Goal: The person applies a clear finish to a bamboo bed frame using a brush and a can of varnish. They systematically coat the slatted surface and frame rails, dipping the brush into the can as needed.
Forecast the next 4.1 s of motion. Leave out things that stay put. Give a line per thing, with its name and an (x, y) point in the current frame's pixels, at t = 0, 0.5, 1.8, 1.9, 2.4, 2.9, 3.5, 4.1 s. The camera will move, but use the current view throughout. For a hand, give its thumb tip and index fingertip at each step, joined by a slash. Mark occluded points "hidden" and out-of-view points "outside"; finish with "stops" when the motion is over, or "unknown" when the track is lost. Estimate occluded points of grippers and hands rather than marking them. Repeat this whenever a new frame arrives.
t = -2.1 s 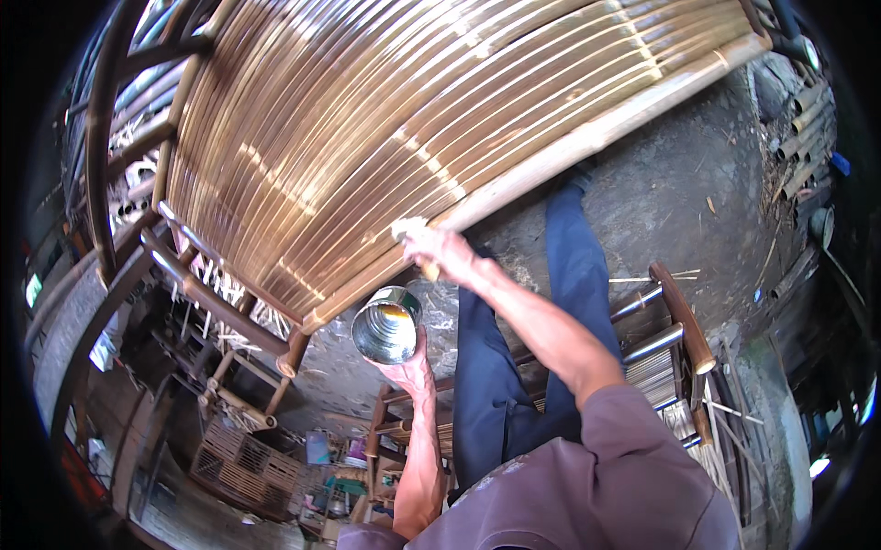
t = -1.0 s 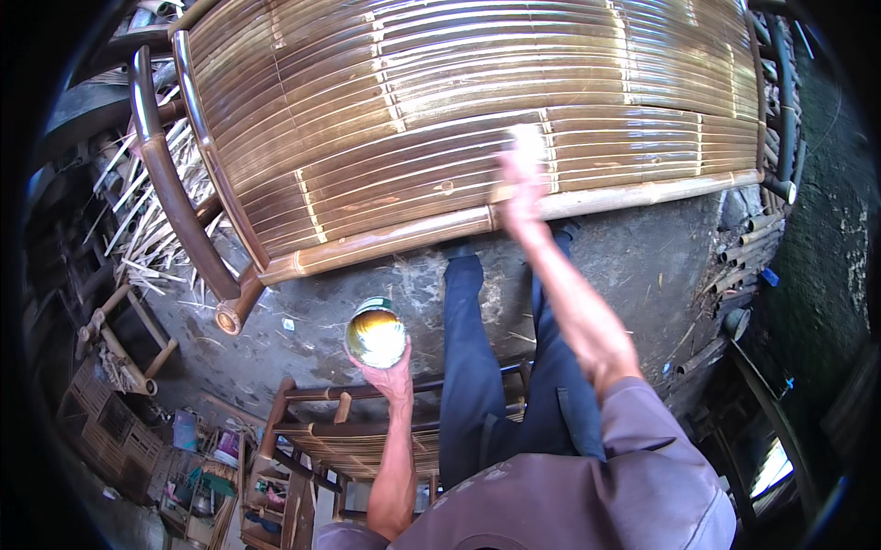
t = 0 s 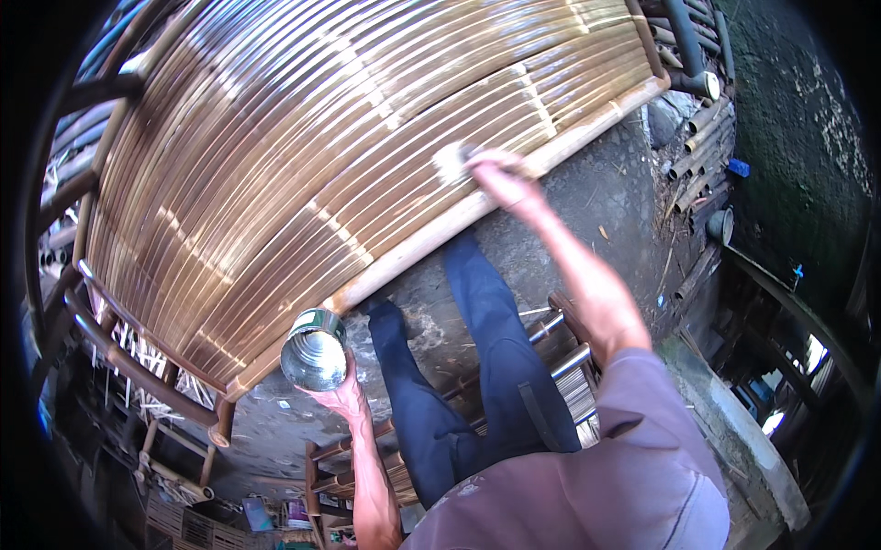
green metal varnish can: (314, 352) (419, 252) (379, 314) (377, 320) (357, 377) (341, 411) (346, 420) (338, 381)
wooden-handled paintbrush: (479, 162) (538, 159) (390, 367) (396, 369) (446, 358) (530, 216) (461, 217) (507, 185)
left hand: (347, 352)/(292, 361) (451, 266)/(389, 245) (387, 331)/(341, 314) (387, 335)/(339, 316) (384, 382)/(326, 377) (369, 410)/(321, 422) (375, 416)/(329, 432) (367, 376)/(318, 390)
right hand: (487, 152)/(478, 165) (534, 161)/(525, 159) (385, 363)/(372, 350) (385, 370)/(373, 360) (443, 358)/(438, 348) (512, 213)/(509, 204) (443, 226)/(439, 219) (502, 181)/(493, 182)

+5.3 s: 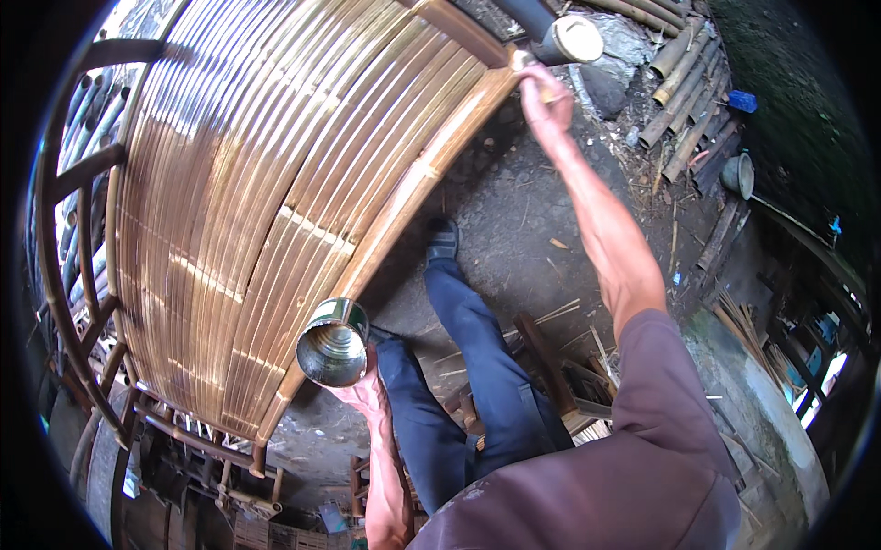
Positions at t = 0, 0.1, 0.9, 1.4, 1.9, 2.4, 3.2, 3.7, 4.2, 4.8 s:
green metal varnish can: (333, 344) (337, 337) (351, 351) (361, 432) (386, 448) (383, 446) (377, 444) (366, 441) (368, 445) (380, 445)
wooden-handled paintbrush: (534, 78) (456, 155) (444, 176) (308, 370) (288, 371) (308, 362) (253, 394) (267, 402) (257, 398) (249, 379)
left hand: (368, 346)/(317, 348) (367, 340)/(316, 345) (386, 356)/(326, 362) (379, 424)/(349, 439) (395, 439)/(385, 460) unknown
right hand: (509, 97)/(499, 96) (461, 163)/(453, 164) (447, 175)/(440, 174) (313, 368)/(307, 371) (293, 374)/(288, 373) (313, 363)/(314, 362) (259, 398)/(261, 389) (262, 408)/(266, 402) (261, 401)/(260, 393) (251, 381)/(255, 377)

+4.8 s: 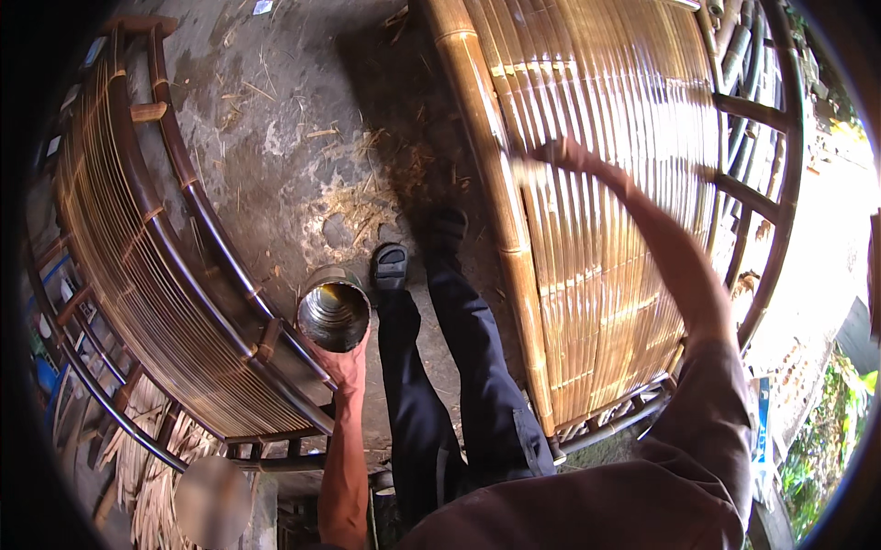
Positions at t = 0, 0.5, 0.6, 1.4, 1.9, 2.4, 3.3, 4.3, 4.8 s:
green metal varnish can: (333, 311) (357, 297) (371, 285) (361, 267) (367, 279) (356, 289) (347, 337) (450, 423) (471, 442)
wooden-handled paintbrush: (541, 155) (573, 5) outside outside (570, 28) (524, 56) (544, 367) (530, 421) (556, 429)
left hand: (366, 321)/(301, 313) (393, 301)/(329, 301) (403, 294)/(339, 291) (395, 278)/(328, 273) (402, 284)/(335, 281) (389, 294)/(326, 300) (376, 344)/(319, 335) (457, 431)/(438, 421) (467, 452)/(467, 436)
right hand: (539, 162)/(530, 158) (562, 5)/(561, 13) outside (543, 14)/(537, 2) (557, 61)/(552, 56) (520, 62)/(511, 53) (539, 364)/(527, 352) (531, 423)/(537, 418) (560, 431)/(559, 428)

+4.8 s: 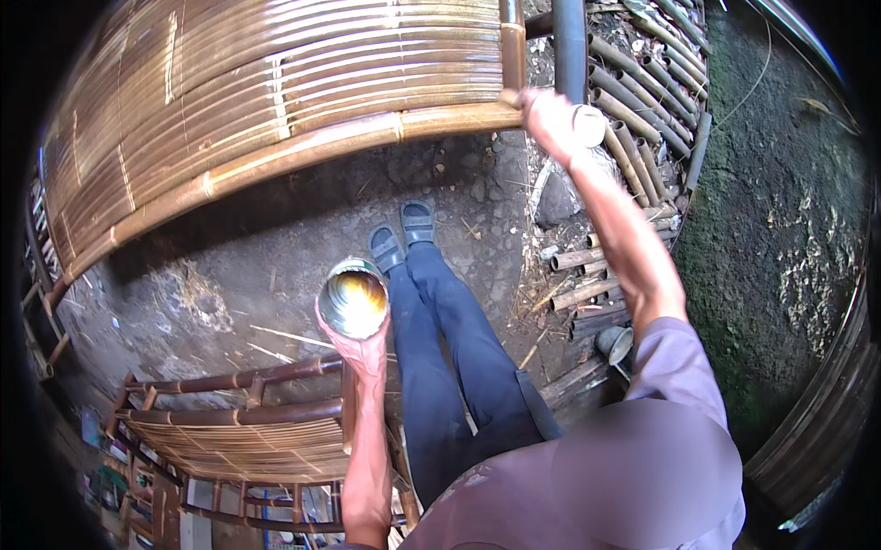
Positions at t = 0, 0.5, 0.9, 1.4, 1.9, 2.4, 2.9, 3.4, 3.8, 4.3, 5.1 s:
green metal varnish can: (352, 300) (332, 290) (344, 284) (352, 275) (417, 221) (509, 189) (517, 146) (410, 151) (411, 144) (413, 137) (444, 111)
wooden-handled paintbrush: (523, 100) (550, 94) (573, 66) (596, 82) (454, 273) (555, 229) (672, 99) outside (590, 6) outside outside
left hand: (387, 311)/(315, 308) (366, 302)/(301, 301) (375, 296)/(306, 284) (388, 289)/(315, 271) (436, 240)/(367, 222) (520, 218)/(468, 186) (535, 175)/(478, 126) (452, 165)/(368, 141) unknown
right hand: (528, 94)/(528, 93) (545, 81)/(553, 83) (573, 70)/(575, 67) (588, 91)/(588, 86) (461, 280)/(429, 265) (548, 236)/(533, 212) (676, 97)/(664, 87) outside (601, 14)/(587, 17) outside outside

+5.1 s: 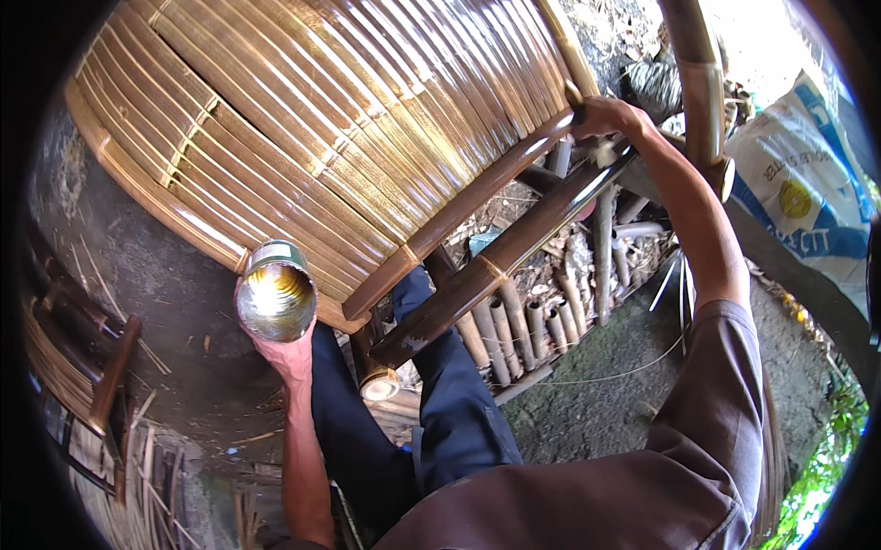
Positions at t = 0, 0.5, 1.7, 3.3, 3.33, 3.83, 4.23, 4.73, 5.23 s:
green metal varnish can: (275, 293) (252, 301) (244, 309) (246, 314) (246, 315) (267, 311) (285, 306) (285, 278) (266, 294)
wooden-handled paintbrush: (584, 117) (542, 148) (500, 195) (419, 332) (432, 327) (566, 244) (610, 223) (476, 211) (470, 197)
left hand: (311, 308)/(237, 302) (288, 308)/(223, 307) (277, 317)/(220, 324) (277, 322)/(207, 316) (278, 322)/(207, 317) unknown
right hand: (574, 140)/(567, 123) (554, 169)/(540, 161) (511, 222)/(506, 215) (421, 334)/(411, 327) (426, 330)/(415, 325) (548, 257)/(552, 228) (610, 248)/(598, 217) (472, 227)/(472, 216) (466, 204)/(465, 197)

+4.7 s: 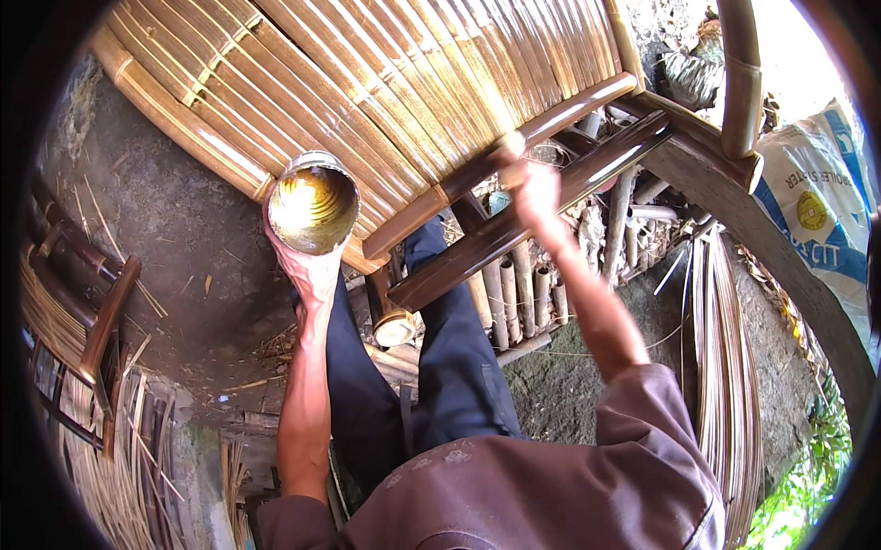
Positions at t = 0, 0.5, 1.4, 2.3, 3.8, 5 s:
green metal varnish can: (312, 203) (289, 219) (317, 193) (327, 212) (496, 160) (505, 158)
wooden-handled paintbrush: (513, 162) (507, 148) (566, 123) (605, 238) (553, 174) (601, 119)
left hand: (347, 226)/(271, 198) (325, 237)/(247, 215) (352, 218)/(272, 185) (357, 237)/(286, 202) (500, 192)/(483, 145) (500, 190)/(497, 146)
right hand: (507, 177)/(508, 167) (503, 154)/(502, 148) (568, 134)/(563, 120) (602, 239)/(595, 214) (560, 162)/(559, 157) (620, 110)/(613, 106)

